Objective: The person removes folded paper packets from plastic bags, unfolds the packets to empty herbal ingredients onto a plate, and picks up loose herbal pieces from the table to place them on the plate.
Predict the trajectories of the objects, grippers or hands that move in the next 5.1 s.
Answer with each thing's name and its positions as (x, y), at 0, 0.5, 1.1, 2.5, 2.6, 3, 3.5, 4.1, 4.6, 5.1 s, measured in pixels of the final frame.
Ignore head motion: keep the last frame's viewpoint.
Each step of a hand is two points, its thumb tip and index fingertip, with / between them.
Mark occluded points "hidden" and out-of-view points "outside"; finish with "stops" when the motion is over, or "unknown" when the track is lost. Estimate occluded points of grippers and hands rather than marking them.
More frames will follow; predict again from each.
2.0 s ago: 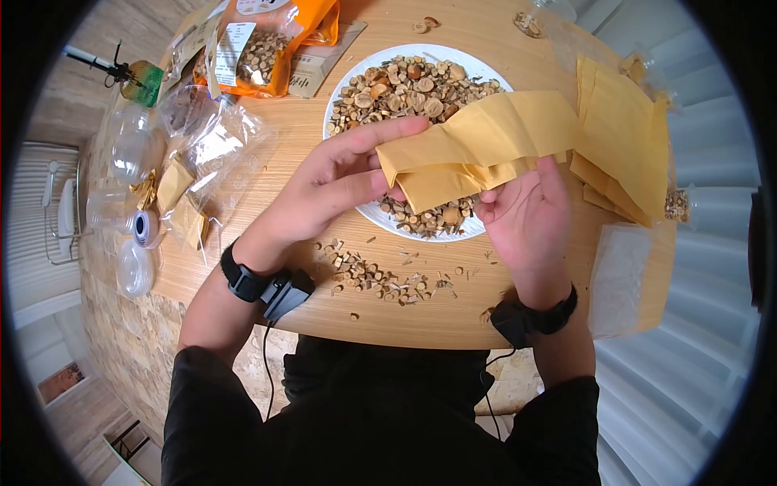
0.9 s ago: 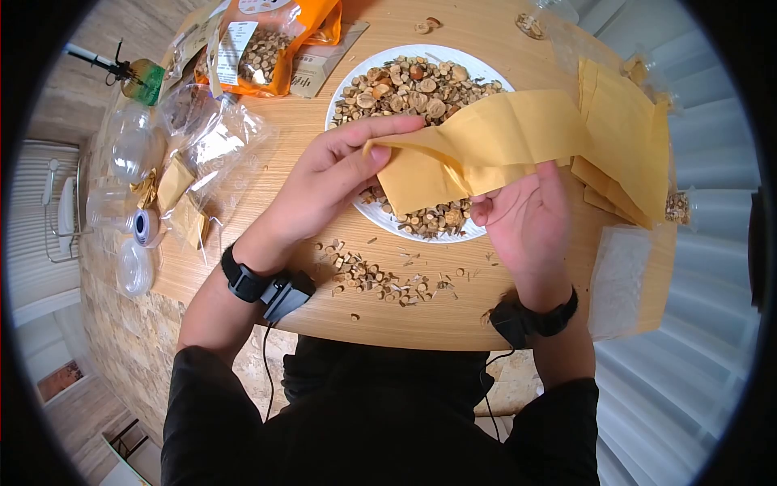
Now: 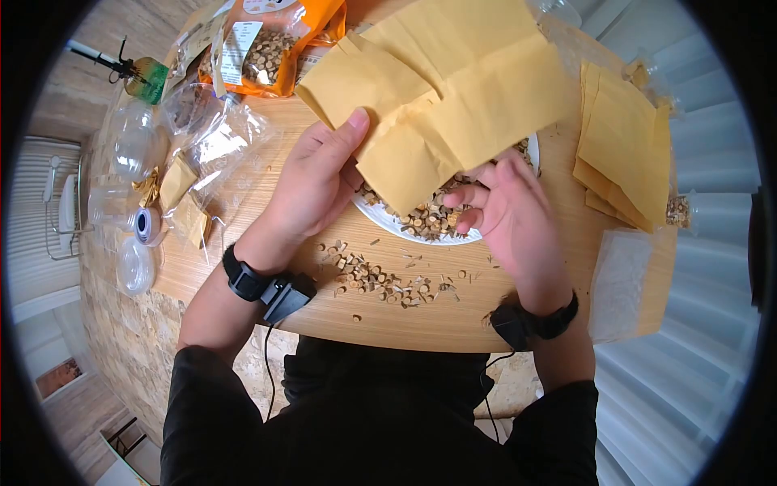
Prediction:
yellow paper wrapper: (435, 97) (433, 90) (438, 117) (469, 124) (462, 131) (451, 138) (525, 112) (526, 120) (522, 127) (494, 100)
left hand: (357, 111)/(399, 110) (348, 109)/(400, 115) (369, 136)/(426, 149) (327, 115)/(332, 91) (314, 113)/(325, 103) (283, 101)/(303, 99) (344, 110)/(371, 81) (407, 212)/(420, 142) (403, 183)/(407, 164) (373, 137)/(378, 124)
right hand: (515, 156)/(473, 147) (480, 184)/(467, 141) (483, 187)/(468, 134) (519, 163)/(476, 138) (515, 165)/(477, 138) (522, 157)/(484, 129) (547, 149)/(507, 119) (504, 173)/(488, 149) (510, 179)/(482, 127) (535, 153)/(500, 124)

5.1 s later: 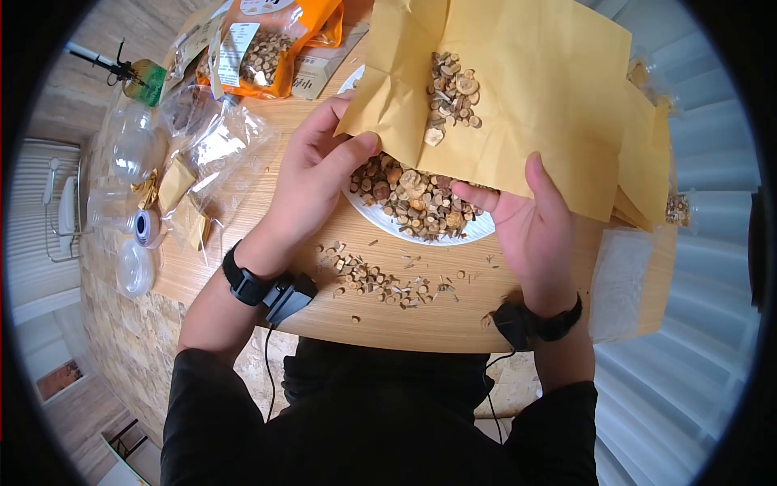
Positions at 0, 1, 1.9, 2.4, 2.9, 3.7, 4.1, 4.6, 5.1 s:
yellow paper wrapper: (492, 100) (519, 95) (470, 93) (459, 105) (442, 119) (425, 151) (454, 116) (643, 124) (635, 132)
left hand: (370, 137)/(375, 125) (369, 127)/(382, 125) (366, 156)/(380, 111) (340, 122)/(386, 102) (304, 96)/(369, 85) (338, 104)/(361, 90) (319, 89)/(351, 92) (288, 89)/(303, 131) (276, 92)/(290, 131)
right hand: (534, 152)/(498, 123) (557, 156)/(535, 115) (571, 189)/(518, 119) (579, 148)/(535, 126) (570, 149)/(537, 117) (556, 148)/(544, 110) (563, 150)/(557, 124) (676, 157)/(672, 147) (669, 162)/(678, 146)

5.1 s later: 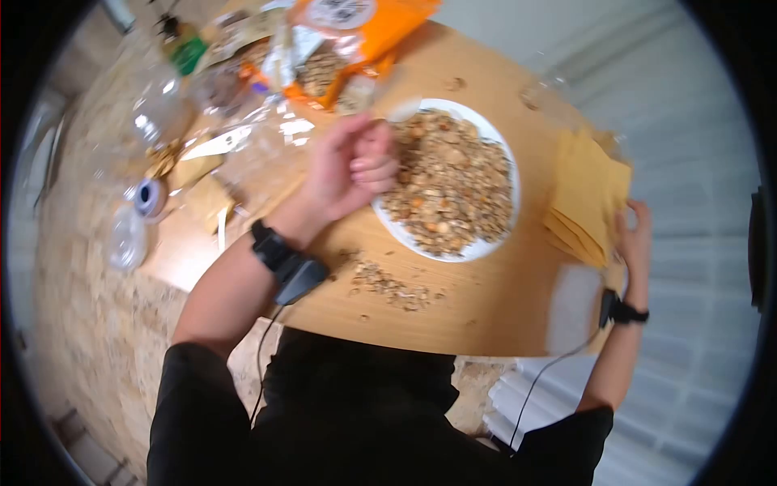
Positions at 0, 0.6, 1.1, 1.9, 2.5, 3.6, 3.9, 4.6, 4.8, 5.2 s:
yellow paper packet: (197, 165) (197, 165) (197, 165) (200, 162) (215, 166) (490, 236) (497, 247) (502, 226) (504, 222) (496, 231)
clear printed plastic bag: (240, 140) (240, 140) (240, 140) (219, 151) (196, 122) (497, 194) (489, 195) (466, 180) (465, 173) (462, 189)
left hand: (364, 113)/(371, 149) (399, 147)/(405, 183) (243, 222)/(229, 183) (206, 193)/(205, 192) (142, 177)/(151, 170) (471, 211)/(480, 210) (414, 137)/(439, 142) (403, 132)/(415, 123) (391, 133)/(408, 119) (410, 146)/(435, 138)
right hand: (619, 215)/(628, 204) (544, 234)/(518, 227) (539, 236)/(506, 229) (542, 236)/(510, 230) (543, 259)/(495, 236) (579, 263)/(492, 197) (554, 237)/(489, 199) (534, 223)/(510, 197) (530, 222)/(516, 199) (519, 234)/(509, 207)

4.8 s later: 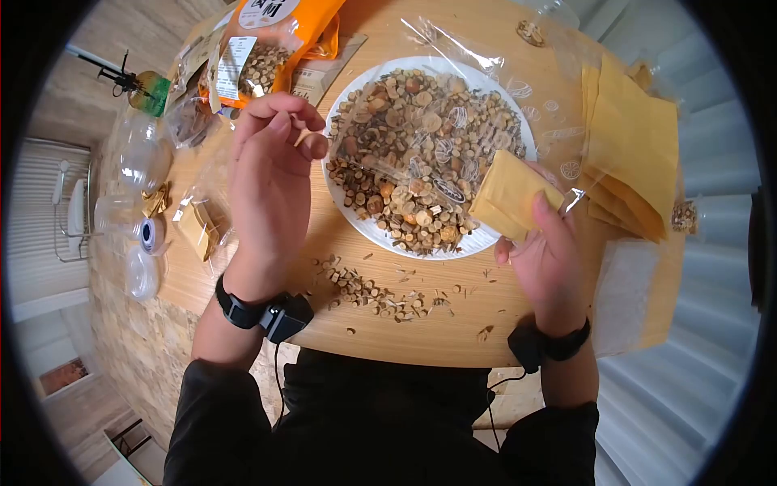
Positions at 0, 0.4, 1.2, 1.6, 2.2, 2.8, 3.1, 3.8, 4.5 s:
yellow paper packet: (515, 197) (505, 212) (501, 227) (482, 253) (464, 263) (288, 138) (263, 168) (280, 248) (280, 244)
clear printed plastic bag: (455, 140) (454, 162) (452, 192) (444, 231) (441, 234) (461, 154) (448, 156) (438, 187) (426, 239)
left hand: (278, 127)/(293, 101) (323, 130)/(356, 109) (375, 206)/(411, 185) (400, 256)/(410, 239) (413, 250)/(427, 236) (255, 105)/(283, 96) (266, 109)/(282, 113) (321, 172)/(344, 196) (331, 174)/(331, 203)
right hand: (540, 196)/(520, 163) (522, 216)/(508, 177) (518, 239)/(500, 195) (497, 257)/(467, 218) (483, 287)/(454, 230) (570, 200)/(509, 170) (589, 210)/(525, 173) (539, 211)/(484, 188) (531, 216)/(476, 226)

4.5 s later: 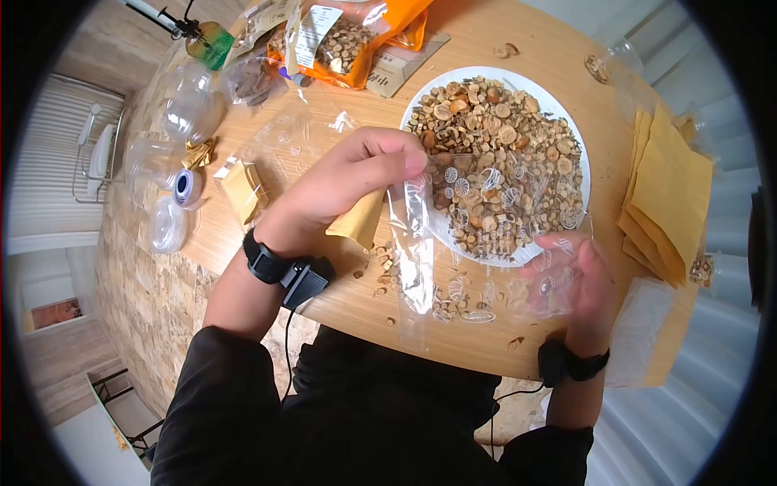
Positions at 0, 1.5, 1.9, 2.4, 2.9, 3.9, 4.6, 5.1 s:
yellow paper packet: (358, 220) (380, 244) (367, 215) (381, 200) (377, 201) (412, 217) (475, 186) (461, 183)
clear printed plastic bag: (492, 243) (528, 175) (562, 176) (669, 336) (638, 331) stops
left hand: (426, 162)/(417, 190) (442, 228)/(438, 225) (407, 132)/(387, 187) (411, 122)/(394, 159) (408, 121)/(393, 157) (415, 131)/(431, 162) (443, 174)/(480, 176) (436, 150)/(476, 166)
right hand: (589, 240)/(538, 239) (611, 223)/(607, 182) (630, 229)/(642, 193) (679, 396)/(689, 376) (637, 387)/(648, 371) (417, 254)/(440, 195) (514, 227)/(524, 195) (512, 247)/(514, 230)

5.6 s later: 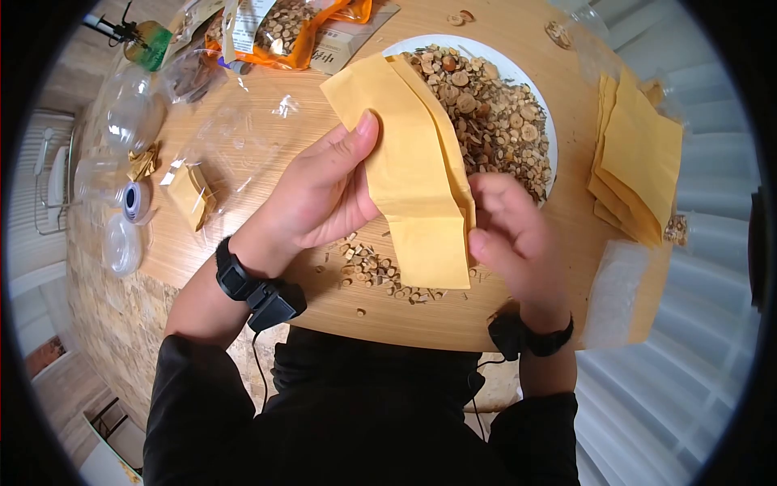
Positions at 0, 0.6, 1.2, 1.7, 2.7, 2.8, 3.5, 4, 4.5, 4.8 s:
yellow paper packet: (415, 170) (548, 187) (532, 186) (511, 151) (457, 123) (458, 123) (482, 117) (476, 128) (486, 140) (528, 122)
left hand: (356, 111)/(415, 113) (399, 235)/(454, 133) (431, 259)/(473, 171) (396, 142)/(438, 169) (398, 162)/(463, 152) (401, 162)/(465, 153) (349, 102)/(410, 96) (348, 97)/(403, 93) (344, 95)/(406, 94) (371, 128)/(404, 83)
right hand: (467, 239)/(464, 186) (478, 221)/(470, 181) (470, 228)/(468, 197) (485, 211)/(481, 179) (485, 213)/(521, 131) (500, 203)/(520, 136) (566, 181)/(508, 146) (577, 208)/(503, 155) (482, 230)/(486, 197) (530, 193)/(520, 157)

